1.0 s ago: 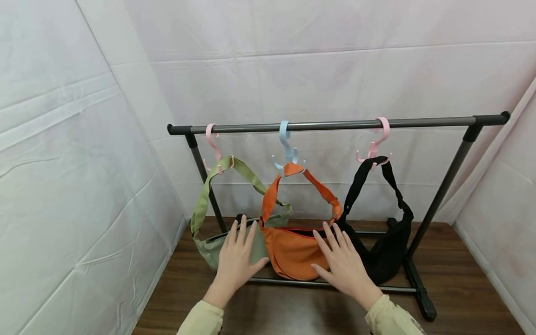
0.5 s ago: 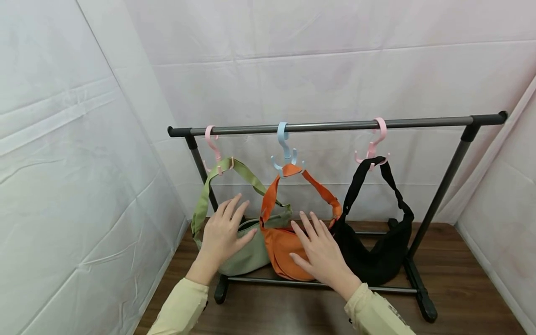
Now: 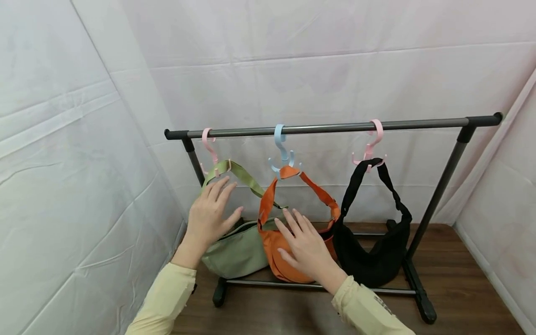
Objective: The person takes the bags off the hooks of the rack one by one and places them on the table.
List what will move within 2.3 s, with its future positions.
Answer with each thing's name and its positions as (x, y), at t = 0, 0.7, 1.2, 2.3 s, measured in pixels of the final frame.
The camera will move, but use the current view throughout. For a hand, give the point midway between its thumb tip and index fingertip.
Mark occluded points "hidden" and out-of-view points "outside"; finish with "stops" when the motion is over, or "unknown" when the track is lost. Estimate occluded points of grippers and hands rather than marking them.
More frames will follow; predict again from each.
left hand: (235, 194) (213, 156) (208, 137) (210, 139)
right hand: (272, 230) (255, 220) (247, 213) (236, 193)

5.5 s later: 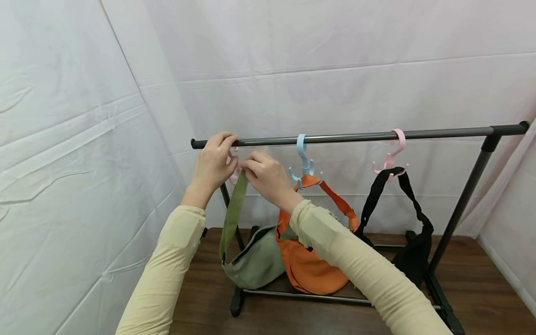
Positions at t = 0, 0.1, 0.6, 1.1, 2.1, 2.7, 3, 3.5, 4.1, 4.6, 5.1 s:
light green shoulder bag: (258, 260) (258, 260) (257, 259) (258, 260) (255, 270) (251, 271) (248, 274) (236, 275) (238, 282) (239, 287) (238, 292)
left hand: (233, 147) (231, 147) (231, 174) (231, 211) (228, 279) (218, 288) (212, 294) (195, 302) (198, 305) stops
right hand: (240, 167) (240, 168) (239, 171) (238, 171) (237, 161) (233, 162) (232, 166) (228, 170) (222, 191) (219, 206) (232, 222)

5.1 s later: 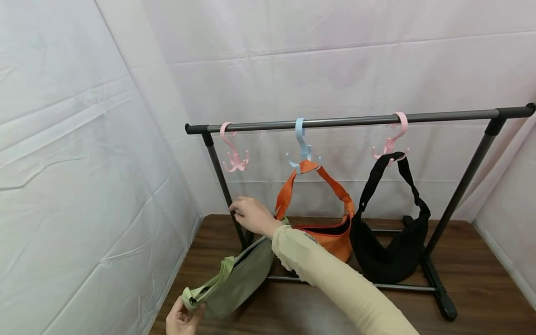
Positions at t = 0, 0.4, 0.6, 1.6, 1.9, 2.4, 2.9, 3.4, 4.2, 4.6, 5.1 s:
light green shoulder bag: (236, 279) (228, 279) (225, 277) (210, 272) (209, 271) (213, 274) (214, 279) (213, 285) (225, 290) (225, 296) (226, 295)
left hand: (200, 293) (188, 293) (183, 294) (162, 294) (160, 294) (160, 298) (162, 302) unknown
right hand: (229, 210) (249, 213) (256, 218) (264, 239) (264, 238) (258, 232) (254, 234) (260, 243) (275, 263) (271, 279) (271, 282)

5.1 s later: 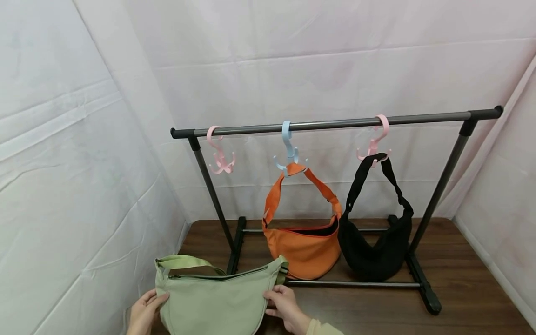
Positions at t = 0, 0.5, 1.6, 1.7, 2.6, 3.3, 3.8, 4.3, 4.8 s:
left hand: (169, 282) (174, 286) (171, 293) (171, 293) unknown
right hand: (261, 286) (261, 294) (255, 296) (255, 296) (261, 287) (261, 284) (282, 261) (289, 250) (293, 244)

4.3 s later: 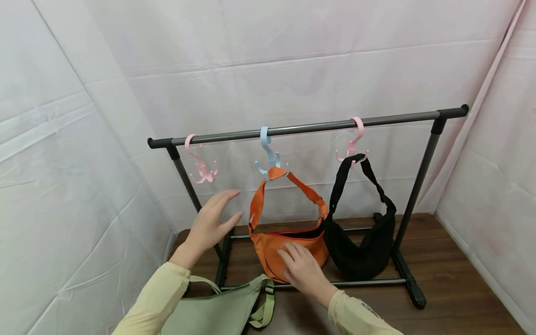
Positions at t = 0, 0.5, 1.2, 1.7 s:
left hand: (237, 202) (253, 182) (269, 144) (271, 135)

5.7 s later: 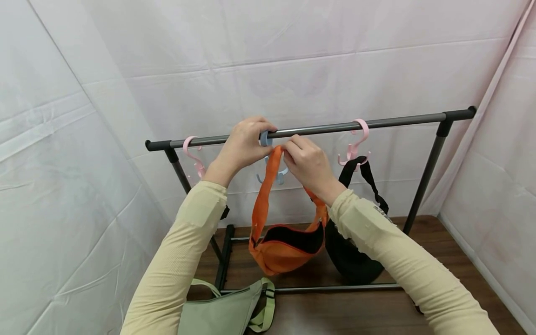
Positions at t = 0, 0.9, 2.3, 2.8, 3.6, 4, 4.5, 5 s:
orange shoulder bag: hidden (286, 254) (287, 261) (285, 256) (286, 267) (287, 268) (280, 267) (268, 274)

